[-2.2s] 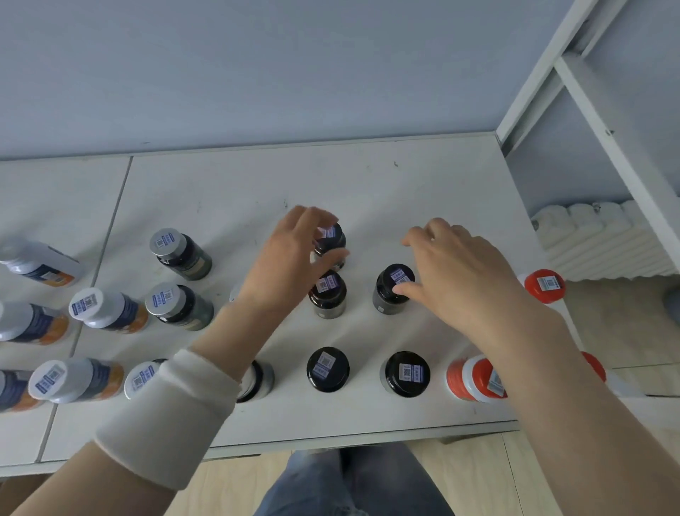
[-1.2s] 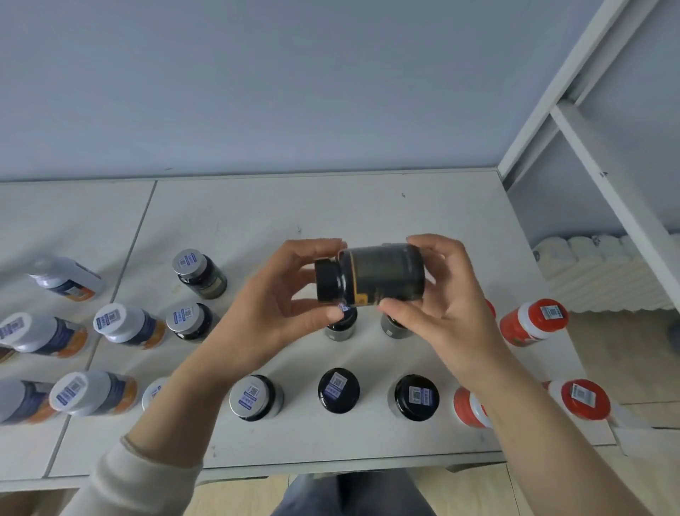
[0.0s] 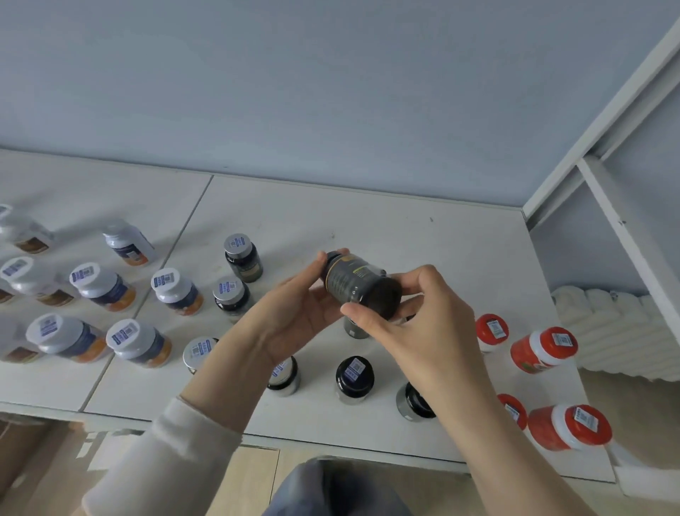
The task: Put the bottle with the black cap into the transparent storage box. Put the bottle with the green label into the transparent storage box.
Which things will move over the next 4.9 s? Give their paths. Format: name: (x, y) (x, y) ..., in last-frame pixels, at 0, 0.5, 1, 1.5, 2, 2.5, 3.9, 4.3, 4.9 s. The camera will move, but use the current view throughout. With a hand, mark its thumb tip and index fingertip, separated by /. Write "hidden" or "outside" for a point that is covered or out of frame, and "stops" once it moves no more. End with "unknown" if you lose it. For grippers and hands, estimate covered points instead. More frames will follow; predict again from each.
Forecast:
black bottle with black cap: (360, 283) outside hidden hidden outside outside outside hidden hidden
left hand: (328, 253)/(356, 253) (39, 396)/(5, 370) outside outside outside outside outside outside (152, 484)/(179, 426)
right hand: (338, 311)/(383, 284) (141, 459)/(137, 380) outside outside outside outside outside outside outside/(244, 492)

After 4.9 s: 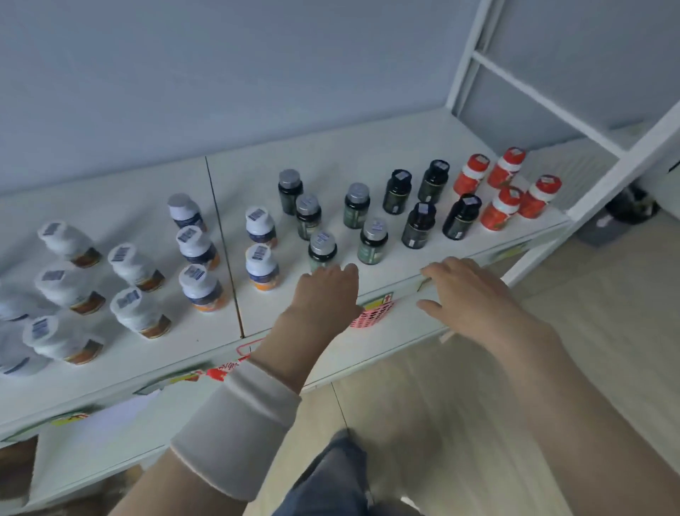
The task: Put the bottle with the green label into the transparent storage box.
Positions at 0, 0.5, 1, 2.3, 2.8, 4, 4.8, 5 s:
green-label bottle with silver cap: (373, 240) (373, 240) (397, 196) (392, 219) (378, 243) (379, 238) stops
green-label bottle with silver cap: (322, 251) (322, 251) (322, 251) (322, 251) (322, 251) (328, 223) (333, 220) (331, 231)
left hand: (362, 299)/(351, 270) (390, 233)/(374, 208) (408, 169)/(389, 165) (387, 197)/(377, 187) (388, 239)/(386, 217) (309, 215)/(307, 198) (305, 214)/(311, 208) (317, 227)/(315, 202)
right hand: (413, 292)/(421, 265) (423, 220)/(422, 196) (431, 161)/(409, 178) (419, 229)/(407, 191) (416, 210)/(408, 181) (334, 220)/(333, 211) (344, 231)/(339, 188) (365, 235)/(343, 196)

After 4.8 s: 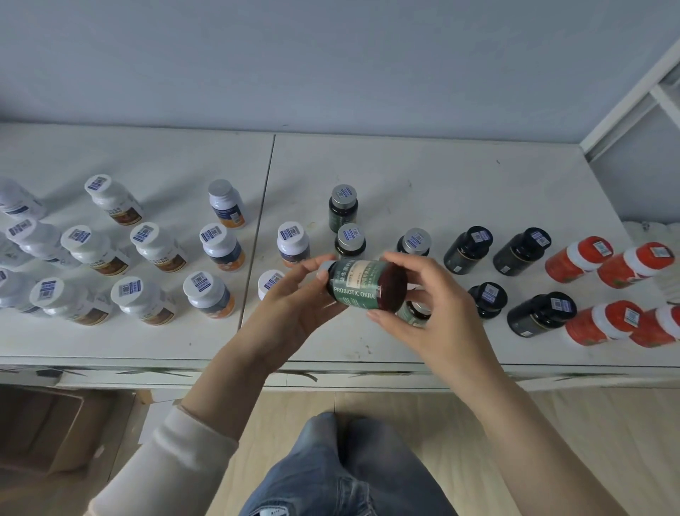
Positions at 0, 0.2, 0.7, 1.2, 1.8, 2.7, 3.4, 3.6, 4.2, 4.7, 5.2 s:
green-label bottle with silver cap: (363, 284) (358, 295) (350, 310) stops
green-label bottle with silver cap: (413, 245) (413, 245) (413, 245) (413, 245) (444, 216) (444, 221) (418, 249) (419, 248) (416, 242) stops
green-label bottle with silver cap: (350, 241) (350, 241) (350, 241) (350, 241) (350, 241) (350, 241) (350, 241) (350, 241) (358, 234) (361, 224) (369, 221)
left hand: (329, 272)/(342, 260) (340, 289)/(347, 260) (345, 309)/(370, 295) (420, 250)/(423, 216) (445, 193)/(438, 180) (416, 194)/(427, 194) (419, 253)/(435, 230) (420, 253)/(434, 230) (355, 218)/(358, 209) (324, 212)/(326, 193) (337, 210)/(346, 189)
right hand: (366, 314)/(380, 256) (395, 319)/(387, 258) (408, 287)/(411, 238) (448, 265)/(458, 223) (469, 221)/(469, 198) (445, 243)/(469, 194) (481, 233)/(479, 196) (477, 235)/(476, 199) (412, 229)/(416, 204) (365, 243)/(375, 208) (377, 248)/(388, 204)

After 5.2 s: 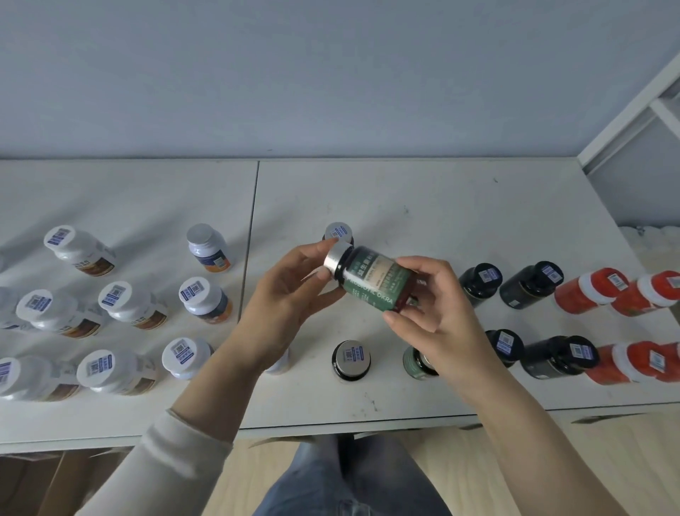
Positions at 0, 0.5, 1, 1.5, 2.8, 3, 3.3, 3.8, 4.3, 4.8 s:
green-label bottle with silver cap: (371, 277) (365, 278) (349, 289) (344, 295) stops
green-label bottle with silver cap: (338, 234) (338, 234) (338, 234) (339, 247) (354, 257) (349, 262) (338, 271) (314, 301) (269, 366) outside
left hand: (334, 270)/(343, 246) (344, 248)/(349, 234) (356, 292)/(367, 269) (368, 249)/(359, 229) (329, 227)/(344, 218) (327, 223)/(343, 220) (321, 239)/(335, 208) (311, 297)/(312, 238) (217, 374)/(228, 341) outside
right hand: (384, 317)/(393, 265) (384, 319)/(389, 267) (413, 283)/(411, 235) (408, 263)/(406, 222) (385, 250)/(364, 277) (381, 256)/(345, 280) (369, 286)/(336, 284) (343, 330)/(317, 311) (282, 413)/(290, 348) outside

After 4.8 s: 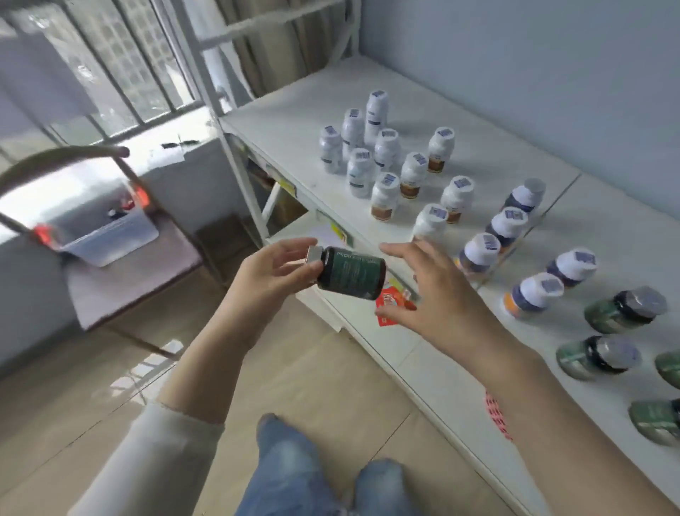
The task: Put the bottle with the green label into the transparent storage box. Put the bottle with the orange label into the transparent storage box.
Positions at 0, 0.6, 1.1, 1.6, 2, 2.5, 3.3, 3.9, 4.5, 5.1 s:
green-label bottle with silver cap: (346, 272) (19, 283) (34, 205) (90, 214) (100, 220) (98, 223) (98, 223) hidden hidden hidden
white bottle with blue and orange label: (532, 295) (532, 295) (532, 295) (532, 295) (532, 295) (532, 295) (532, 295) (532, 295) (556, 281) (609, 259)
left hand: (322, 264)/(320, 242) (32, 282)/(19, 265) (44, 204)/(33, 198) (94, 215)/(88, 210) (104, 222)/(97, 217) (74, 205)/(68, 196) (220, 239)/(231, 214) (485, 303)/(502, 275) (569, 273)/(569, 257) (594, 240)/(607, 232)
right hand: (370, 307)/(374, 242) (66, 270)/(77, 246) (89, 205)/(91, 190) (96, 196)/(101, 189) (110, 210)/(112, 201) (87, 186)/(96, 180) (236, 248)/(263, 232) (508, 316)/(546, 307) (618, 306)/(653, 294) (601, 287)/(623, 271)

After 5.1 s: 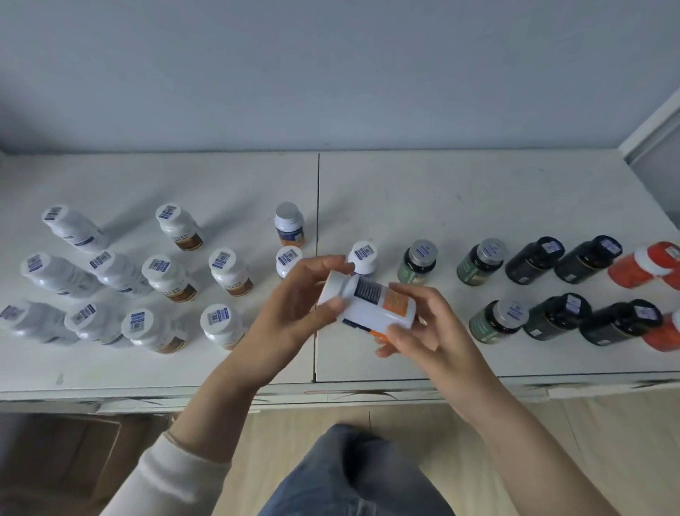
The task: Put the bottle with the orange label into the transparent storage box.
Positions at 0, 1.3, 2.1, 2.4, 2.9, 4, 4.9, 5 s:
white bottle with blue and orange label: (284, 312) (284, 312) (292, 310) (306, 309) (250, 320) (279, 320) (279, 301) hidden
left hand: (345, 295)/(351, 268) (368, 321)/(382, 294) (291, 308)/(287, 287) (273, 298)/(283, 277) (220, 314)/(238, 280) (290, 325)/(300, 299) (375, 257)/(366, 232) (366, 245)/(359, 226)
right hand: (382, 330)/(387, 289) (407, 320)/(416, 273) (353, 307)/(357, 270) (310, 302)/(314, 290) (268, 339)/(283, 302) (334, 320)/(343, 277) (407, 265)/(418, 236) (408, 252)/(416, 231)

